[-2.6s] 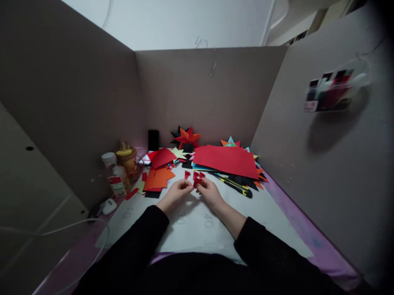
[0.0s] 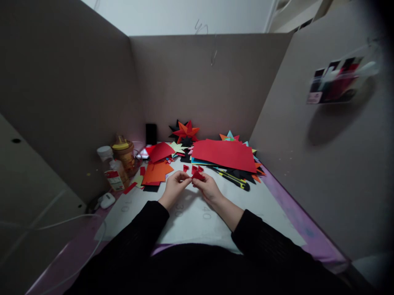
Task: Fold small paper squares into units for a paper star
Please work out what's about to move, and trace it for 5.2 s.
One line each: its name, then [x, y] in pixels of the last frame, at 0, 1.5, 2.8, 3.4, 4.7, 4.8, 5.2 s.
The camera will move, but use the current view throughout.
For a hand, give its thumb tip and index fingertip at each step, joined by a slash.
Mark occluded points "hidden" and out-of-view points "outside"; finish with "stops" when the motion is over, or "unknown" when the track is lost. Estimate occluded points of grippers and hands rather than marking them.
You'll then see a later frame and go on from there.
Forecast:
small red folded paper: [196, 176] [192, 178] [192, 182] stops
left hand: [192, 179]/[189, 178] [192, 180]/[193, 180] [192, 183]/[194, 182] [192, 180]/[194, 184] [188, 176]/[188, 181] [190, 179]/[189, 182] [192, 183]/[193, 186]

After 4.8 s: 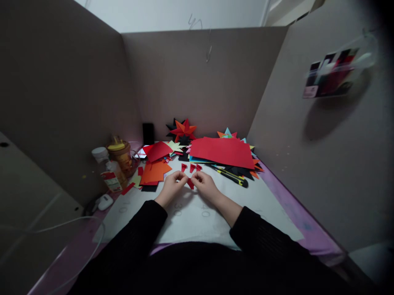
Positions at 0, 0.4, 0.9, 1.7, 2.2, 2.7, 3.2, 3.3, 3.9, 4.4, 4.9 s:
small red folded paper: [190, 183] [190, 181] [188, 170] [192, 180] [189, 181] [188, 178] stops
right hand: [192, 179]/[193, 182] [191, 180]/[191, 182] [192, 174]/[193, 171] [191, 176]/[196, 182] [190, 180]/[192, 176] [193, 182]/[188, 181] [192, 180]/[190, 180] [191, 181]/[190, 180] [192, 177]/[193, 176] [193, 175]/[196, 175] [192, 177]/[197, 176]

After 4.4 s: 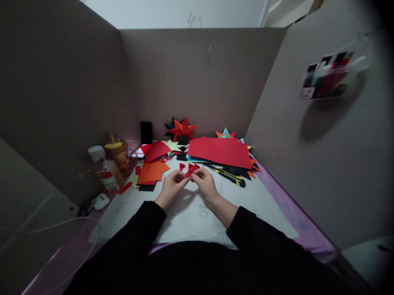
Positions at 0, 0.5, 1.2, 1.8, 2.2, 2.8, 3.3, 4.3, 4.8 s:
small red folded paper: [189, 174] [187, 175] [190, 182] [190, 178] [190, 178] [188, 173] [188, 173] [189, 177] [190, 178]

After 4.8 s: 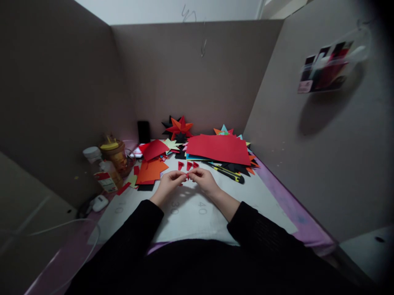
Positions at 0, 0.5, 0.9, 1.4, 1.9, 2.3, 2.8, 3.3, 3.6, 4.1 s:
small red folded paper: [188, 176] [188, 178] [187, 178] [186, 180] [184, 175] [186, 181] [185, 178] [199, 168] [181, 170] [172, 166]
left hand: [187, 176]/[187, 176] [188, 178]/[187, 178] [186, 176]/[187, 178] [186, 176]/[184, 180] [183, 174]/[178, 172] [185, 179]/[182, 173] [187, 179]/[185, 183] [178, 177]/[180, 181] [151, 173]/[154, 173] [156, 177]/[155, 172]
right hand: [188, 174]/[187, 175] [188, 176]/[188, 178] [188, 174]/[188, 177] [186, 176]/[187, 180] [186, 174]/[191, 182] [186, 178]/[189, 181] [187, 177]/[189, 181] [201, 165]/[203, 170] [183, 167]/[185, 171] [175, 165]/[174, 163]

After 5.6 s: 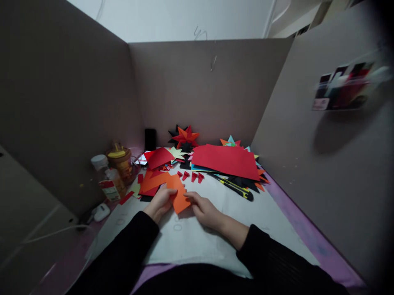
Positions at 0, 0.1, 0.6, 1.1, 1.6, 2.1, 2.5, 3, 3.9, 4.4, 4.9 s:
orange paper piece: [178, 193] [182, 194] [185, 188] [194, 191] [193, 193] [193, 194] [193, 195] [194, 195] [194, 195] [193, 195] [194, 206]
left hand: [181, 192]/[182, 184] [183, 193]/[185, 184] [187, 196]/[187, 182] [188, 190]/[185, 185] [190, 194]/[185, 189] [190, 194]/[186, 190] [190, 194]/[186, 190] [190, 194]/[185, 190] [190, 194]/[186, 190] [190, 194]/[186, 190] [190, 201]/[192, 195]
right hand: [193, 206]/[184, 197] [195, 205]/[185, 199] [196, 194]/[196, 197] [199, 188]/[202, 192] [198, 189]/[203, 194] [199, 188]/[203, 189] [198, 189]/[199, 193] [198, 189]/[199, 193] [198, 189]/[199, 192] [198, 189]/[198, 192] [194, 198]/[191, 201]

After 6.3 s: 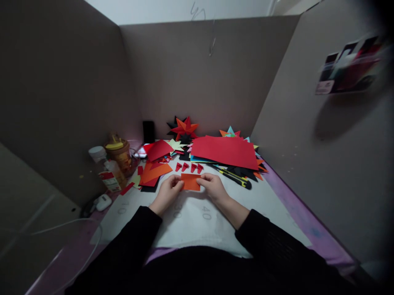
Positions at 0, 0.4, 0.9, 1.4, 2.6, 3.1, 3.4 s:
orange paper piece: [191, 182] [192, 179] [188, 188] [176, 180] [176, 176] stops
black and yellow utility knife: [236, 179] [236, 179] [236, 179] [228, 173] [205, 169] stops
left hand: [184, 182]/[183, 183] [183, 180]/[180, 190] [187, 188]/[189, 179] [179, 177]/[173, 169] [173, 177]/[173, 168] stops
right hand: [197, 180]/[201, 184] [198, 178]/[201, 183] [193, 188]/[191, 189] [225, 175]/[226, 169] [216, 171]/[208, 166] stops

